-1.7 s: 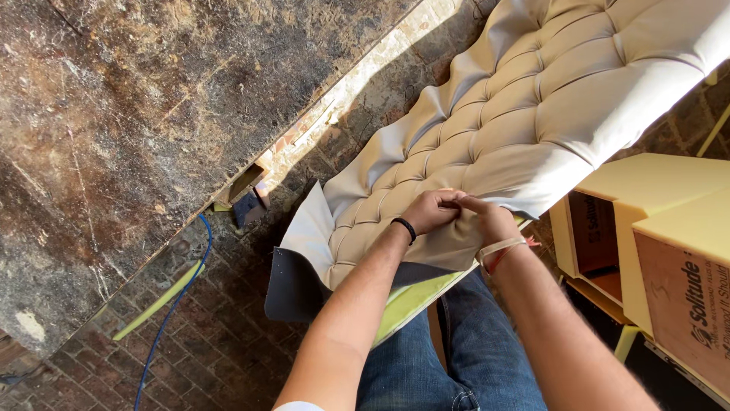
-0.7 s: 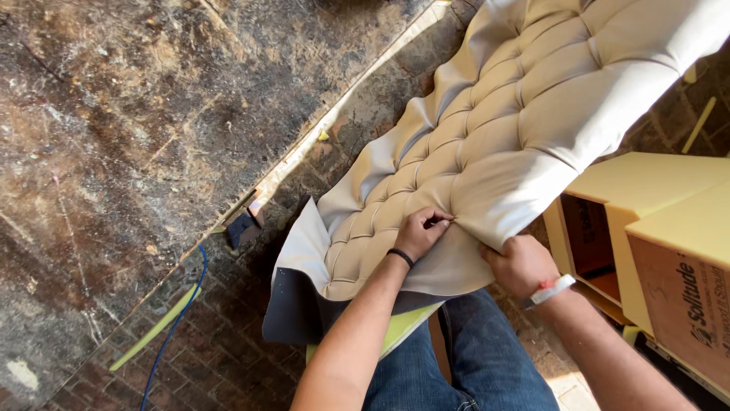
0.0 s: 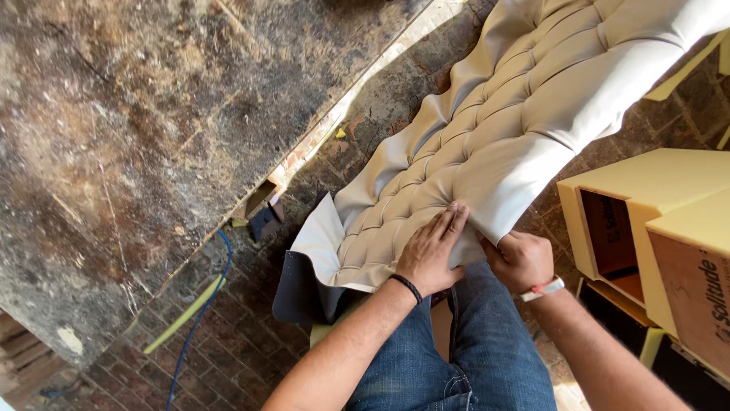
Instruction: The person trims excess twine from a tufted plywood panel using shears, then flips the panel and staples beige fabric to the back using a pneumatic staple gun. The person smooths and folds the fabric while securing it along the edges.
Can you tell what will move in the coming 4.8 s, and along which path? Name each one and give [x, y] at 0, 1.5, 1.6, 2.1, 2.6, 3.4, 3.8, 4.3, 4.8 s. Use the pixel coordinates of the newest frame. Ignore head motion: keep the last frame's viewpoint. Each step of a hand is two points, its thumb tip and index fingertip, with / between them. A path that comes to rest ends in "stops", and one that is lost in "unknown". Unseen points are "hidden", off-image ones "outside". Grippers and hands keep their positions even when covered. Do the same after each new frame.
beige fabric tufted panel: [485, 143] [485, 111] [485, 110] [478, 105] [497, 29] [454, 50] [446, 71] [455, 63] [516, 24]
blue pneumatic staple gun: hidden outside outside outside outside [447, 150] [419, 176] [454, 161] outside
left hand: [463, 271]/[466, 207] [411, 215]/[423, 173] [411, 212]/[426, 175] [429, 196]/[406, 161] [397, 160]/[380, 120] [387, 143]/[370, 122] [370, 148]/[363, 134] [383, 152]/[368, 134] [404, 164]/[383, 137]
right hand: [486, 240]/[487, 236] [435, 208]/[433, 222] [439, 213]/[437, 227] [420, 191]/[422, 205] [444, 122]/[445, 119] [456, 173]/[443, 126] [424, 198]/[411, 165] [455, 190]/[446, 145] outside

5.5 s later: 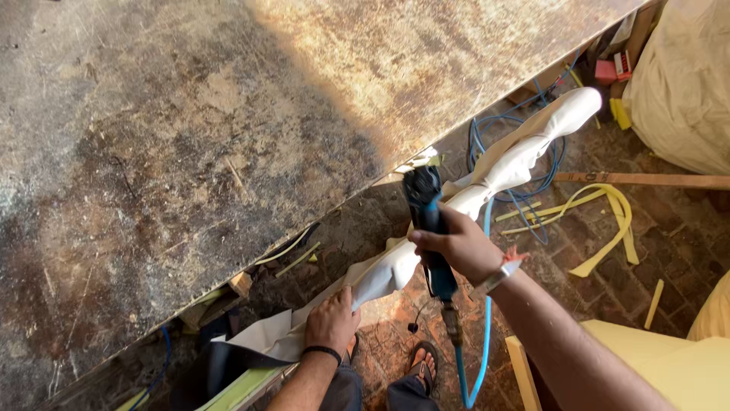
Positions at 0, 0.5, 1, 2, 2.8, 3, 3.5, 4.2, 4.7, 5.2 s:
beige fabric tufted panel: [399, 257] [402, 277] [396, 265] [388, 272] [392, 290] [403, 286] [422, 282] [416, 291] stops
blue pneumatic staple gun: [431, 226] [307, 166] [279, 219] stops
left hand: [356, 306]/[344, 288] [371, 323]/[369, 310] outside/[259, 375] [242, 394]/[247, 392] [310, 410]/outside outside [376, 368]/[382, 360] [382, 377]/[389, 363] [380, 376]/[386, 362] [383, 371]/[380, 365]
right hand: [411, 236]/[414, 220] [362, 188]/[351, 165] [413, 281]/[394, 265] [347, 359]/[336, 332] [366, 370]/[366, 381] [364, 375]/[373, 386] [387, 376]/[385, 381] [378, 390]/[388, 384] [374, 394]/[378, 400] [384, 397]/[387, 395]

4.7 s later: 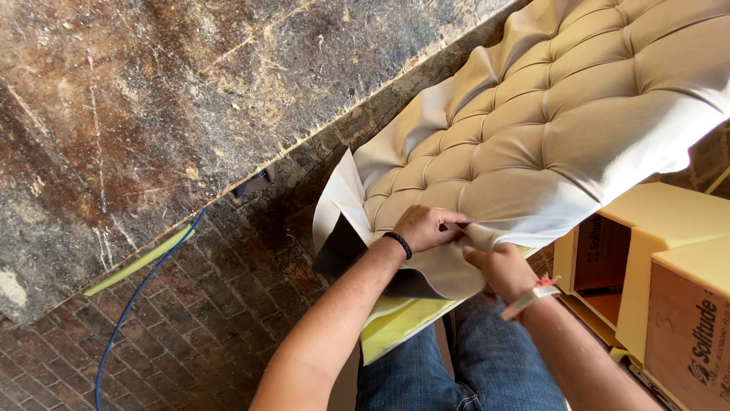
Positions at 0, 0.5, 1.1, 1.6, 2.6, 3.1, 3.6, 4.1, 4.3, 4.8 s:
beige fabric tufted panel: [530, 143] [529, 140] [524, 137] [538, 136] [522, 110] [529, 68] [519, 33] [471, 71] [476, 46] [478, 56]
blue pneumatic staple gun: hidden hidden hidden hidden hidden hidden hidden outside [471, 164] [415, 186]
left hand: [462, 232]/[470, 218] [465, 227]/[461, 220] [380, 297]/[387, 287] [456, 250]/[468, 198] [398, 236]/[415, 184] [418, 200]/[397, 147] [397, 155]/[377, 110] [387, 143]/[369, 105] [387, 138]/[362, 113] [355, 141]/[358, 112]
right hand: [466, 251]/[465, 256] [472, 253]/[470, 250] [472, 256]/[471, 241] [473, 260]/[474, 256] [433, 227]/[438, 240] [409, 192]/[410, 200] [496, 72]/[512, 54] outside [460, 195]/[457, 150] [406, 208]/[411, 200]

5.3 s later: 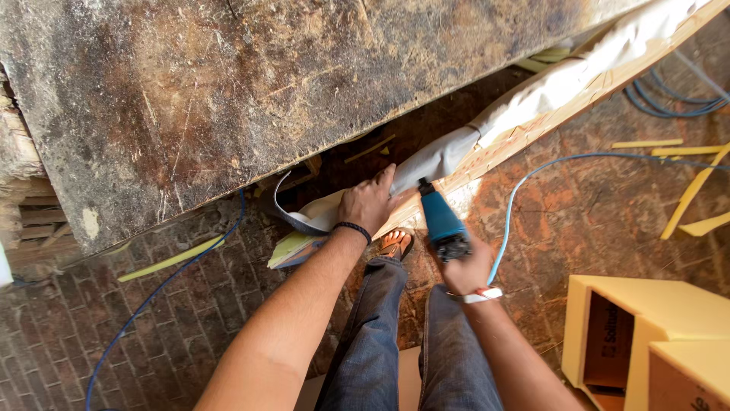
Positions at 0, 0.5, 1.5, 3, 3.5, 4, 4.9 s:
beige fabric tufted panel: [490, 131] [480, 159] [450, 192] [473, 240] [456, 241] [452, 239] [432, 231]
blue pneumatic staple gun: [445, 223] [455, 11] [442, 38] stops
left hand: [396, 197]/[388, 165] [410, 212]/[407, 183] [318, 316]/[333, 265] [401, 308]/[410, 302] [399, 306]/[408, 296] [393, 297]/[395, 291] [362, 336]/[365, 264]
right hand: [429, 241]/[439, 225] [429, 56]/outside [427, 224]/[431, 214] [412, 333]/[413, 330] [382, 293]/[382, 297] [408, 307]/[403, 298] [367, 309]/[378, 317]

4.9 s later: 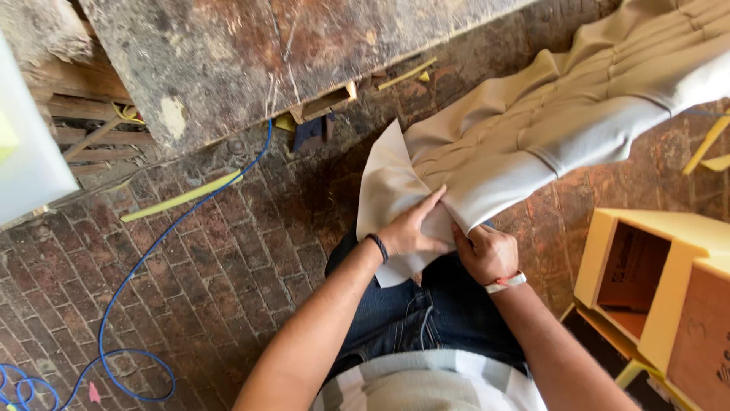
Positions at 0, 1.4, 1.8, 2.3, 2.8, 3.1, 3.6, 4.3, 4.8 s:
beige fabric tufted panel: [536, 143] [529, 93] [525, 77] [515, 76] [515, 70] [525, 83] [541, 63] [552, 60] [541, 67]
blue pneumatic staple gun: outside outside outside outside outside outside outside outside [449, 181]
left hand: [450, 255]/[447, 184] [408, 181]/[415, 185] [397, 164]/[412, 153] [389, 176]/[408, 135] [337, 188]/[357, 169] [420, 146]/[413, 115] [411, 152]/[403, 115] [415, 147]/[402, 118] [407, 146]/[395, 121]
right hand: [455, 228]/[464, 236] [433, 172]/[428, 172] [421, 156]/[418, 170] [418, 165]/[413, 176] [406, 153]/[402, 161] [413, 159]/[408, 171] [436, 147]/[436, 143] outside [440, 202]/[447, 195]

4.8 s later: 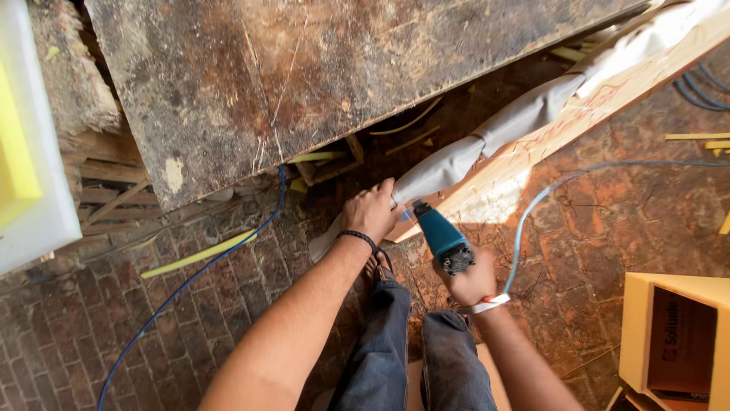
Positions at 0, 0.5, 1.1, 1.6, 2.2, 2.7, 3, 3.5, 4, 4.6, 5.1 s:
beige fabric tufted panel: [525, 131] [515, 137] [522, 136] [583, 111] [507, 200] [505, 198] [507, 182] [557, 120] [514, 138] [478, 161] [482, 161]
blue pneumatic staple gun: [445, 240] [428, 240] [437, 244] [458, 2] [416, 82] [416, 82] [416, 82] [416, 82] [444, 232] [412, 260] [408, 271]
left hand: [402, 205]/[390, 182] [394, 214]/[385, 184] [399, 216]/[387, 187] [410, 221]/[397, 197] [418, 246]/[425, 221] [419, 235]/[432, 214] [408, 271]/[410, 226] [389, 241]/[400, 196] [382, 235]/[394, 190] [369, 238]/[388, 187] [354, 241]/[392, 193]
right hand: [437, 261]/[444, 254] [419, 261]/[428, 260] [428, 265]/[438, 246] [440, 37]/outside [426, 262]/[414, 250] [432, 264]/[418, 258] [429, 247]/[417, 244] [430, 74]/outside [445, 261]/[459, 216] [408, 282]/[417, 274] [406, 293]/[417, 269]

